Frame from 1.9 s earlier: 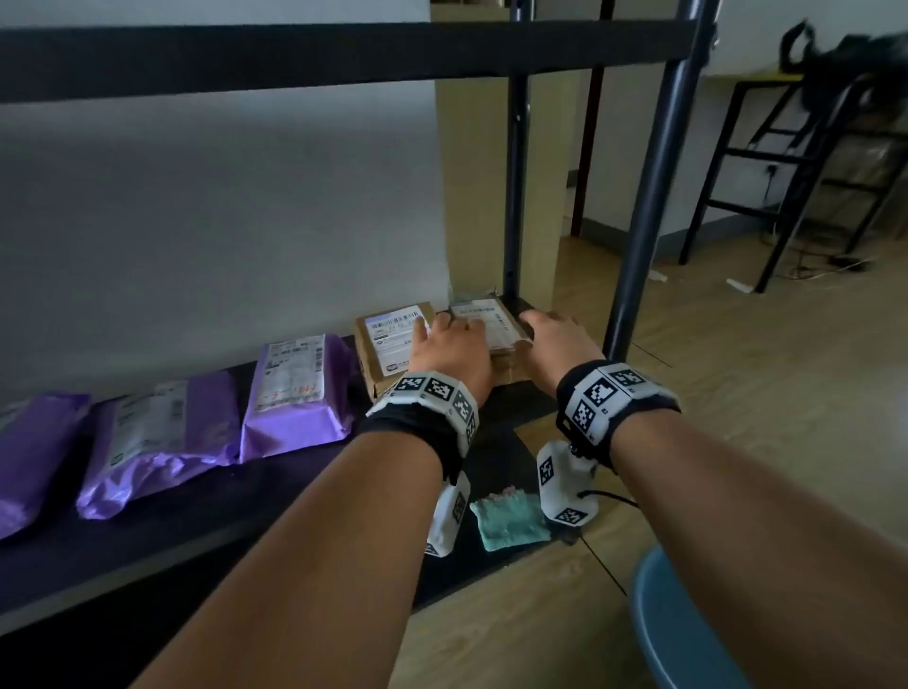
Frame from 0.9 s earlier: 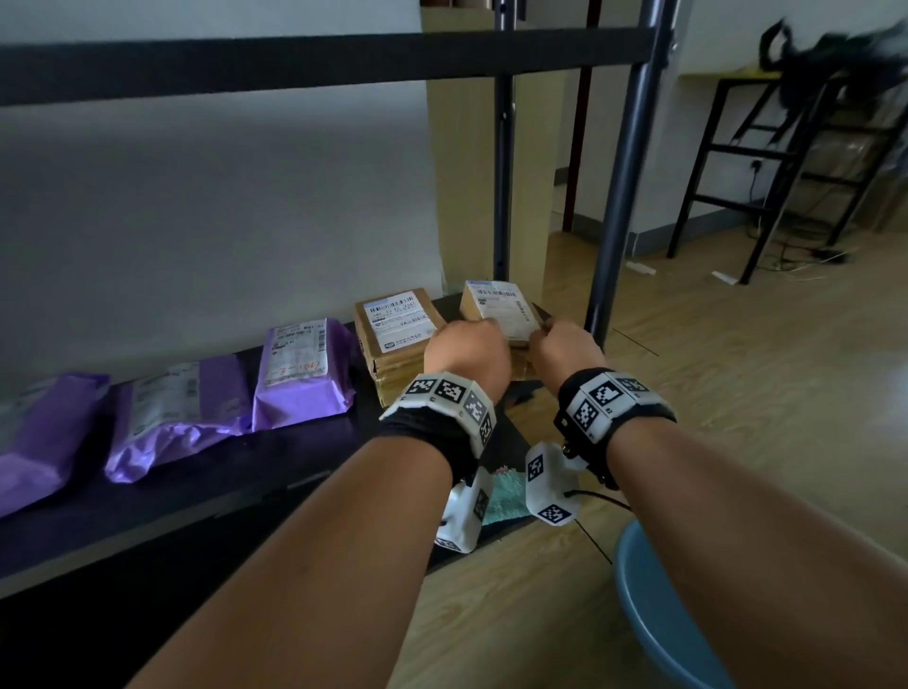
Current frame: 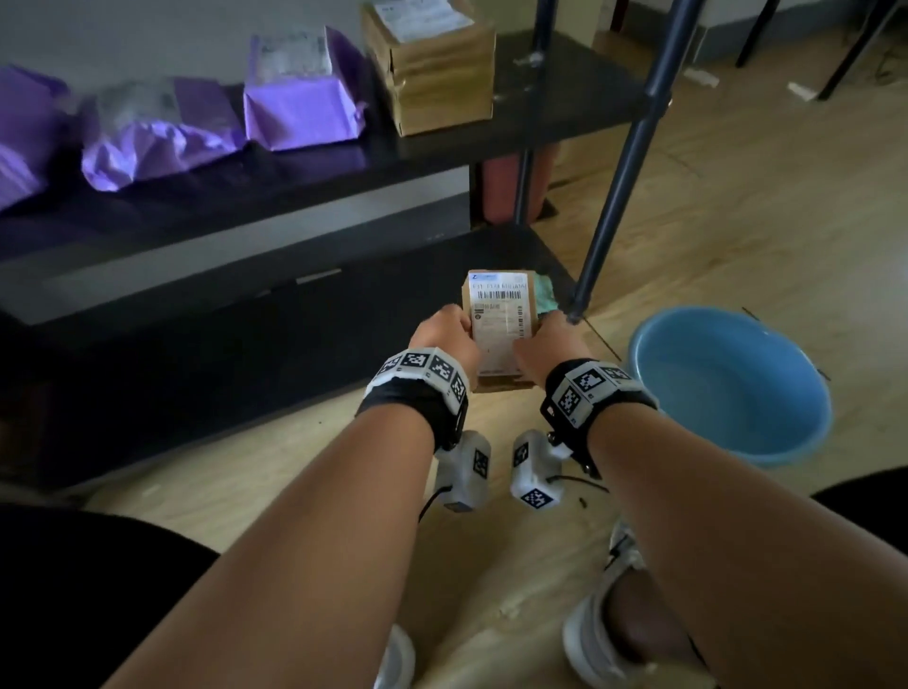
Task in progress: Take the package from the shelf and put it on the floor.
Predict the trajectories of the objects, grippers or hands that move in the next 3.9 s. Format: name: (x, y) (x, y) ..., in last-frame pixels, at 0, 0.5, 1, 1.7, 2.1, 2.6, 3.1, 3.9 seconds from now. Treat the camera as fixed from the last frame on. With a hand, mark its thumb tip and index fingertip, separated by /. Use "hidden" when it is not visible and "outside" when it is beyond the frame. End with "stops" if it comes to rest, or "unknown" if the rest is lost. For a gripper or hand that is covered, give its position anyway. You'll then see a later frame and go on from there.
small narrow cardboard box: (501, 327) (496, 385) (486, 396) stops
larger brown cardboard box: (428, 60) (428, 60) (428, 60) (428, 60) (428, 60) (428, 53) (433, 37) (436, 251)
left hand: (473, 344)/(475, 335) (475, 391)/(477, 391) (464, 406)/(466, 402) (407, 303)/(418, 276) (373, 127)/(387, 113) (382, 33)/(379, 70) (387, 13)/(386, 55) (424, 299)/(391, 282)
right hand: (527, 346)/(538, 327) (518, 399)/(524, 385) (512, 408)/(515, 397) (497, 307)/(496, 294) (488, 135)/(496, 112) (471, 7)/(494, 20) (477, 7)/(506, 21) (461, 267)/(497, 247)

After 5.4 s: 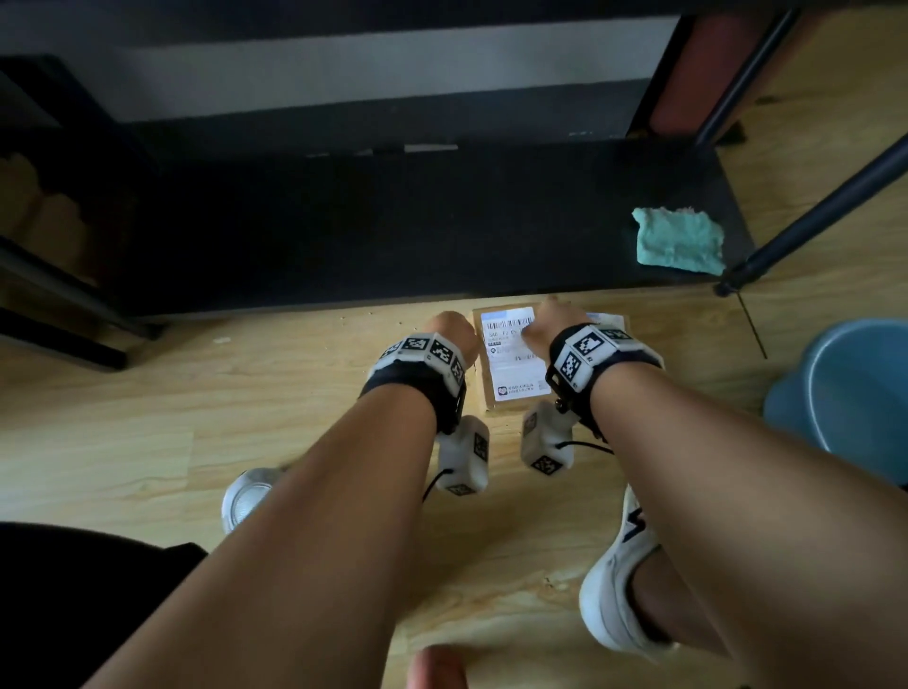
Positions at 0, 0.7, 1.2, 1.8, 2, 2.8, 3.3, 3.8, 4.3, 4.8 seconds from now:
boxy purple mailer package: outside outside outside outside outside (427, 157) (422, 317) (422, 352) (421, 368) (422, 370)
left hand: (470, 343)/(472, 341) (429, 117)/(462, 97) outside outside outside (359, 242)/(357, 208) (384, 355)/(381, 353) (392, 371)/(391, 387) (366, 354)/(369, 351) (307, 277)/(321, 265)
right hand: (532, 328)/(539, 328) (590, 139)/(580, 113) outside outside outside (459, 214)/(494, 169) (441, 333)/(455, 313) (444, 360)/(450, 364) (438, 343)/(437, 349) (413, 253)/(414, 233)

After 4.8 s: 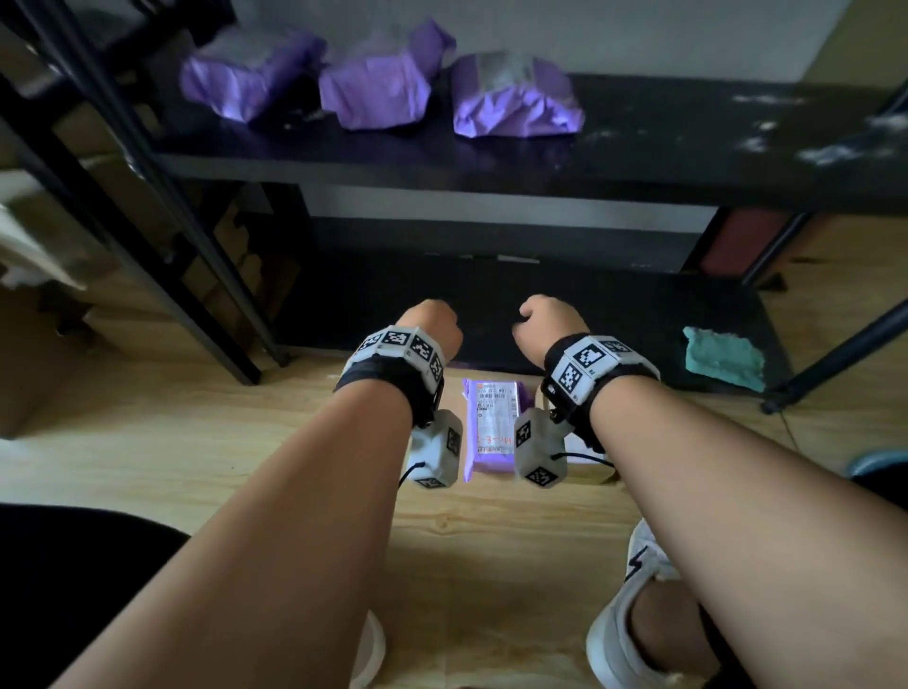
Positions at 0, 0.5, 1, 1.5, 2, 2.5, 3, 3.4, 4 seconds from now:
wide purple mailer package: (514, 97) (514, 97) (514, 97) (516, 76) (517, 82) (461, 269) (424, 377) (427, 411) (430, 425)
left hand: (449, 327)/(454, 322) (462, 147)/(476, 129) (474, 88)/(457, 95) (484, 92)/(461, 97) (474, 156)/(464, 123) (412, 313)/(410, 296) (384, 391)/(381, 396) (378, 420)/(383, 421) (381, 424)/(382, 423)
right hand: (524, 323)/(523, 311) (593, 133)/(576, 123) (582, 71)/(593, 83) (575, 86)/(577, 94) (589, 107)/(606, 83) (521, 291)/(529, 279) (466, 391)/(468, 381) (452, 420)/(462, 395) (456, 415)/(455, 418)

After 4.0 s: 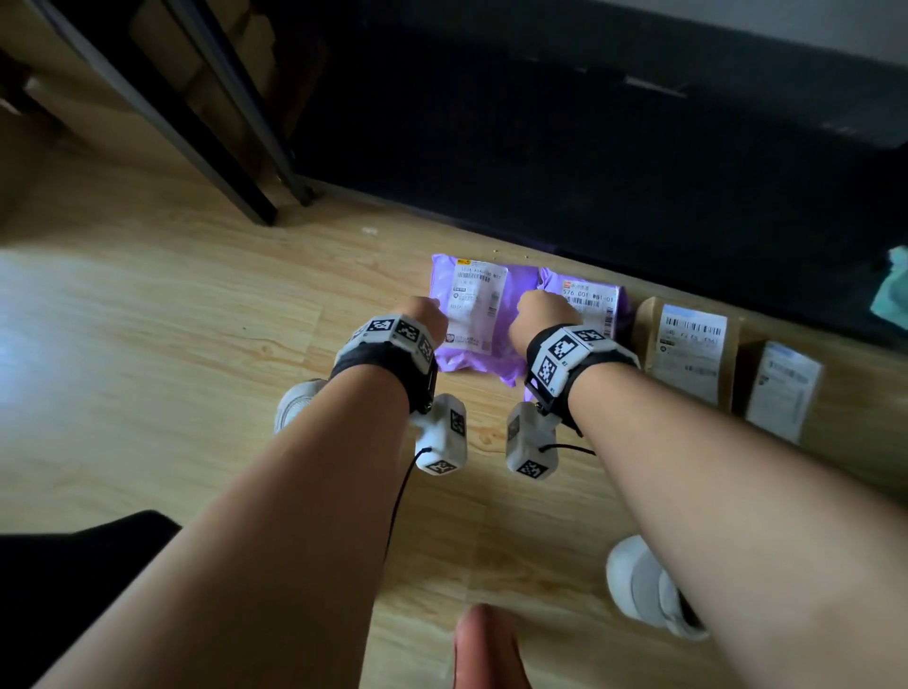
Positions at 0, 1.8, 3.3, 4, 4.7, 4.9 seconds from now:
puffy purple mailer package: hidden outside (360, 209) (392, 286) (373, 289) (373, 289)
left hand: (429, 315)/(429, 310) outside (314, 265)/(318, 246) (353, 314)/(364, 312) (271, 227)/(289, 205) (211, 132)/(238, 94)
right hand: (530, 323)/(525, 323) outside (409, 272)/(408, 240) (422, 320)/(421, 311) (413, 224)/(410, 193) (385, 152)/(383, 121)

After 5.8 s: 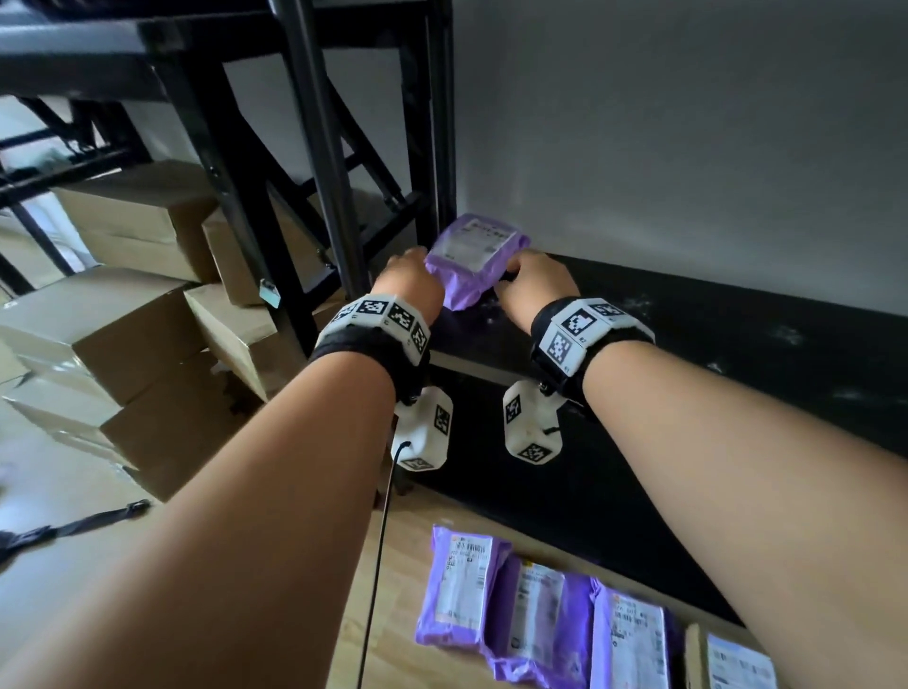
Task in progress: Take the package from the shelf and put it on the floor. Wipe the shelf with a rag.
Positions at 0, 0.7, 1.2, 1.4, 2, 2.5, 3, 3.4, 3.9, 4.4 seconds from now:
oblong purple mailer package: (474, 257) (467, 260) (465, 312) (438, 368) (396, 513) (390, 559) (395, 564) stops
left hand: (424, 276)/(423, 257) (432, 264)/(427, 278) (426, 379)/(420, 366) (398, 429)/(391, 418) (371, 557)/(375, 566) (356, 587)/(356, 585) (351, 593)/(354, 576) (417, 566)/(417, 558) (552, 554)/(553, 542) (709, 583)/(712, 544)
right hand: (506, 282)/(505, 280) (493, 277)/(491, 283) (481, 370)/(484, 348) (456, 428)/(459, 406) (420, 557)/(419, 557) (408, 590)/(412, 576) (429, 587)/(429, 573) (494, 571)/(490, 570) (661, 575)/(649, 569) (828, 652)/(808, 627)

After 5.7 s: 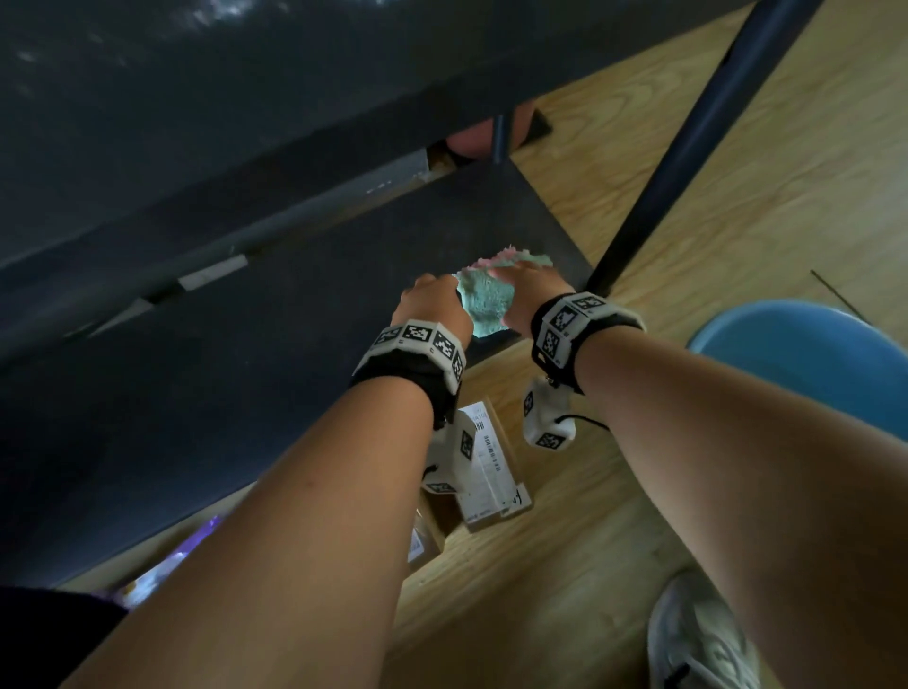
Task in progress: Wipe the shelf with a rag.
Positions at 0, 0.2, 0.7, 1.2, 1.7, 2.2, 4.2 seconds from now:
mint green rag: (491, 291) (488, 299) (480, 307) (502, 238) outside outside outside
left hand: (443, 310)/(450, 282) (444, 313)/(450, 287) (424, 323)/(434, 285) (411, 334)/(428, 264) outside outside outside
right hand: (521, 312)/(491, 261) (519, 325)/(481, 276) (496, 317)/(490, 292) (536, 308)/(533, 273) outside outside outside

